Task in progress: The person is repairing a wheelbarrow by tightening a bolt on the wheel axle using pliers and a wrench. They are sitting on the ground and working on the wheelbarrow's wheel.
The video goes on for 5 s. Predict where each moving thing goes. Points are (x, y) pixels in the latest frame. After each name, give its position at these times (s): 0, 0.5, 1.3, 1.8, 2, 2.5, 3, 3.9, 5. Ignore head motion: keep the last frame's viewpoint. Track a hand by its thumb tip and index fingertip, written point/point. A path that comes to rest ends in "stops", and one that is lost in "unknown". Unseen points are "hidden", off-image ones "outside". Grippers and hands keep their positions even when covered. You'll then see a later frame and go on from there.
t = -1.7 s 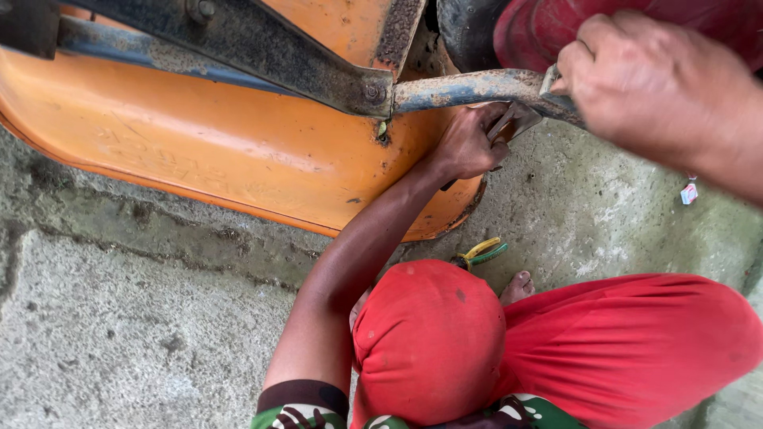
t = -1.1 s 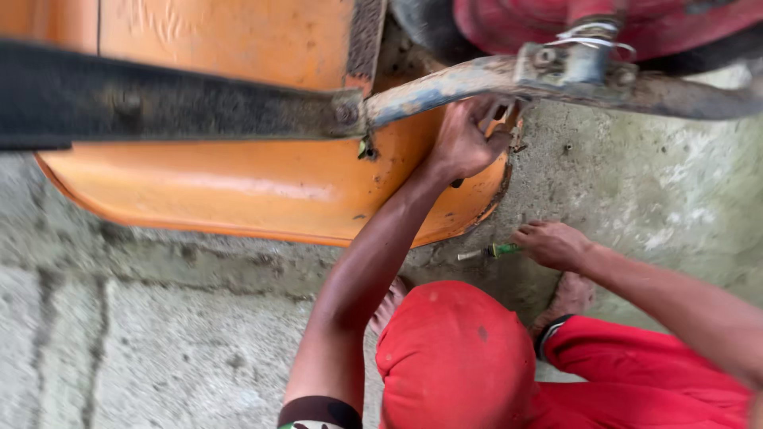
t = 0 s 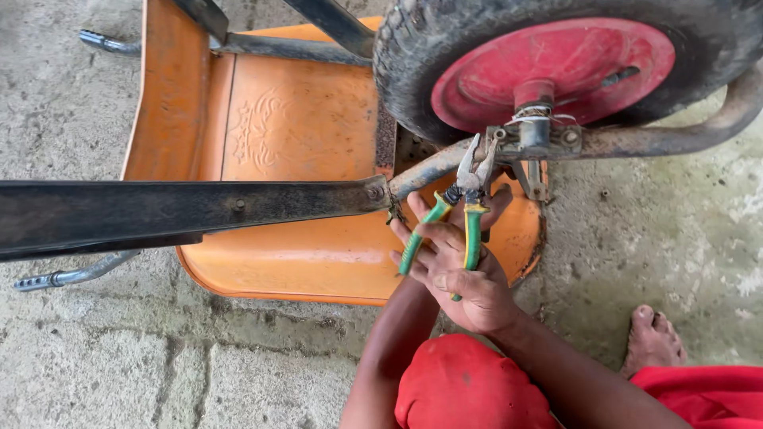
green and yellow pliers: (460, 203) (472, 187) (480, 175) (520, 176) (473, 173) (509, 180) (519, 183) (572, 313) (572, 313)
black pincers with orange bands: hidden hidden (520, 176) (492, 183) (492, 183) (494, 183) (495, 182) (493, 184) (463, 186)
small rusty nut: (498, 133) (499, 133) (501, 130) (504, 128) (508, 124) (524, 119) (521, 112) hidden hidden
left hand: (493, 198)/(478, 179) (494, 204)/(483, 189) (493, 200)/(485, 189) (513, 186)/(508, 173) (510, 194)/(502, 178) (524, 190)/(516, 169) (525, 184)/(513, 157) (509, 184)/(510, 165) (475, 188)/(478, 177)
right hand: (441, 283)/(426, 234) (442, 259)/(444, 208) (457, 246)/(453, 192) (572, 247)/(486, 222) (468, 257)/(432, 191) (544, 251)/(472, 209) (551, 246)/(474, 224) (488, 149)/(523, 142) (506, 147)/(488, 146)

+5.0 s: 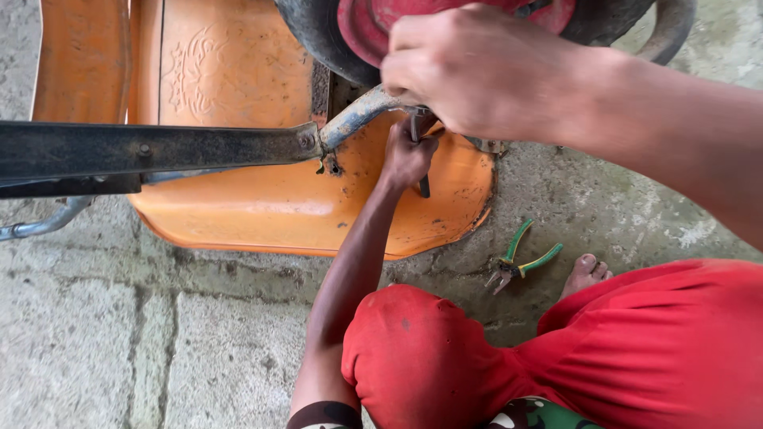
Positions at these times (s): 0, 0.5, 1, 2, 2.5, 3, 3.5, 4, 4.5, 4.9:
green and yellow pliers: (515, 265) (515, 265) (513, 264) (577, 165) outside outside (658, 18) (536, 53) (552, 149) (523, 43)
black pincers with orange bands: (417, 137) (468, 235) (454, 234) (479, 221) stops
left hand: (433, 140)/(438, 128) (468, 237)/(479, 228) (460, 248)/(434, 251) (388, 53)/(396, 68) (414, 42)/(410, 80) (433, 38)/(430, 81) (415, 40)/(422, 79) (411, 33)/(415, 72) (422, 34)/(429, 62) (418, 26)/(427, 61)
right hand: (423, 90)/(406, 89) (543, 197)/(529, 190) (527, 232)/(517, 220) (607, 213)/(589, 149) (631, 187)/(700, 96) (645, 146)/(722, 87) (632, 138)/(694, 77) (518, 167)/(561, 140) (475, 160)/(502, 161) (542, 147)/(558, 115)

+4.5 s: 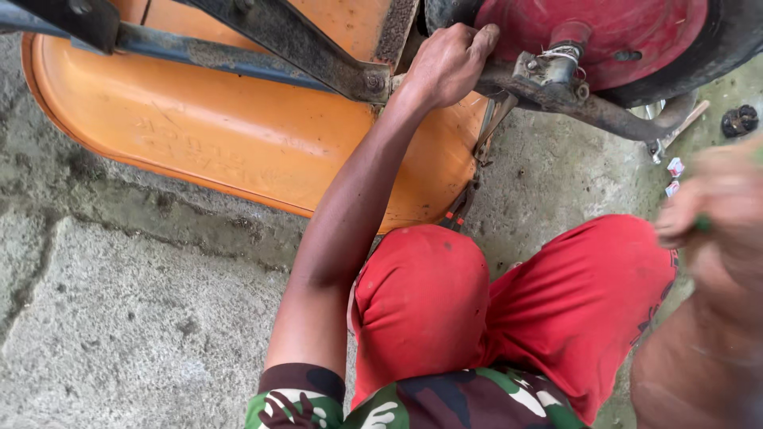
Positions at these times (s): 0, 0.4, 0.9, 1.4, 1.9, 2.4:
green and yellow pliers: (753, 155) (684, 75) (744, 79) (680, 115) (616, 216) (520, 231)
left hand: (489, 30)/(473, 59) (494, 21)/(475, 57) (485, 26)/(470, 56) (483, 37)/(468, 58) (487, 68)/(493, 66) (512, 120)/(522, 109)
right hand: (590, 153)/(600, 162) (619, 160)/(621, 141) (634, 171)/(645, 167) (615, 219)/(616, 205) (578, 258)/(587, 251) (490, 264)/(491, 252)

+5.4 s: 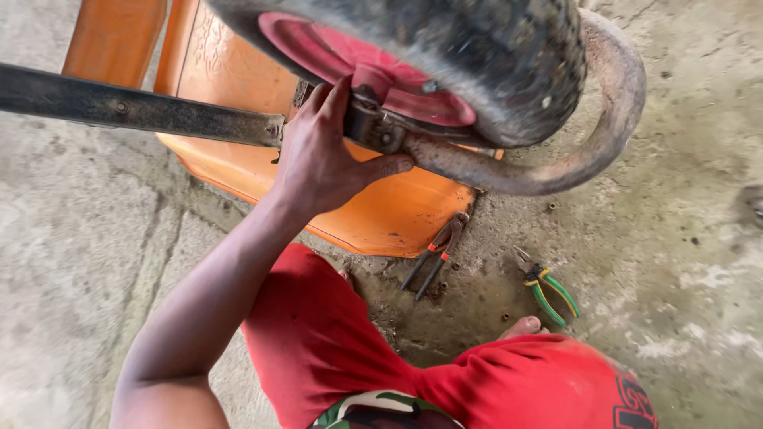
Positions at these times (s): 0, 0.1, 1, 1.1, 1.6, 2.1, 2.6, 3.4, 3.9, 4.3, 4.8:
silver ring wrench: hidden (718, 214) (344, 157) (332, 163) (305, 131) (322, 167) (363, 190) (365, 170) (297, 170) (365, 146) (527, 270)
left hand: (405, 167)/(343, 72) (405, 166)/(352, 68) (411, 145)/(390, 61) (411, 147)/(389, 64) (403, 157)/(379, 66) (386, 154)/(366, 143) (381, 117)/(367, 92) (392, 121)/(387, 86) (391, 132)/(382, 95) (393, 134)/(380, 96) unknown

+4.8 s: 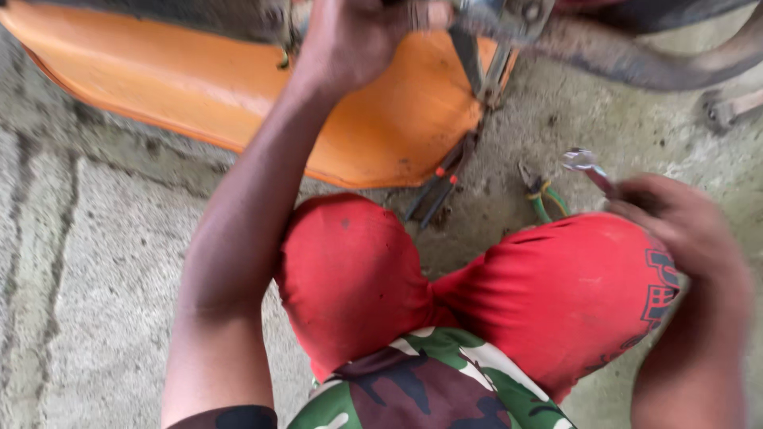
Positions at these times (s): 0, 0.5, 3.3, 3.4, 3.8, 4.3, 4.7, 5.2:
green and yellow pliers: (540, 193) hidden (531, 189) (529, 185) (565, 187) (522, 173) (535, 190) (526, 174)
silver ring wrench: (602, 181) (510, 166) (609, 143) stops
wooden-handled claw hammer: (737, 107) (737, 107) (737, 107) (737, 107) (737, 107) (737, 107) (737, 107) outside
right hand: (615, 212)/(616, 200) (520, 180)/(525, 170) (522, 206)/(539, 176) (520, 199)/(537, 176) (550, 207)/(566, 173) (544, 187)/(538, 156) (536, 203)/(536, 184) (680, 114)/(682, 96)

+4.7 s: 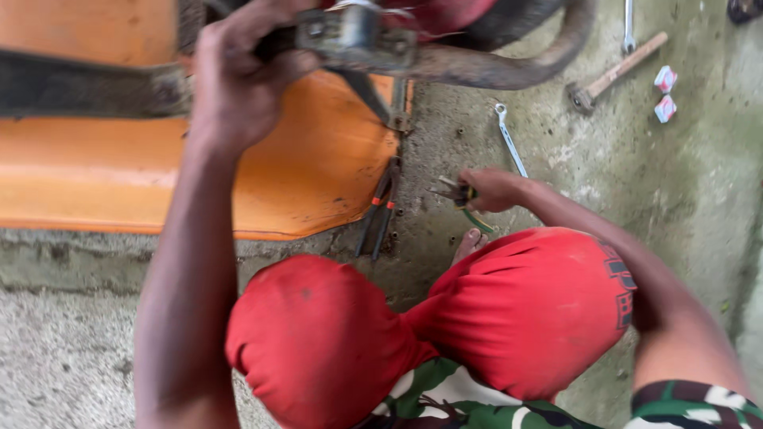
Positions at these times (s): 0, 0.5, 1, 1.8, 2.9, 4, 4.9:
wooden-handled claw hammer: (614, 74) (631, 69) (594, 62) (329, 11) outside (544, 186) (442, 202)
left hand: (316, 60)/(302, 19) (239, 85)/(216, 31) (305, 75)/(281, 26) (362, 53)/(349, 3) (370, 54)/(353, 2) (370, 102)/outside (349, 105)/outside
right hand: (471, 208)/(465, 191) (556, 107)/(551, 93) unknown

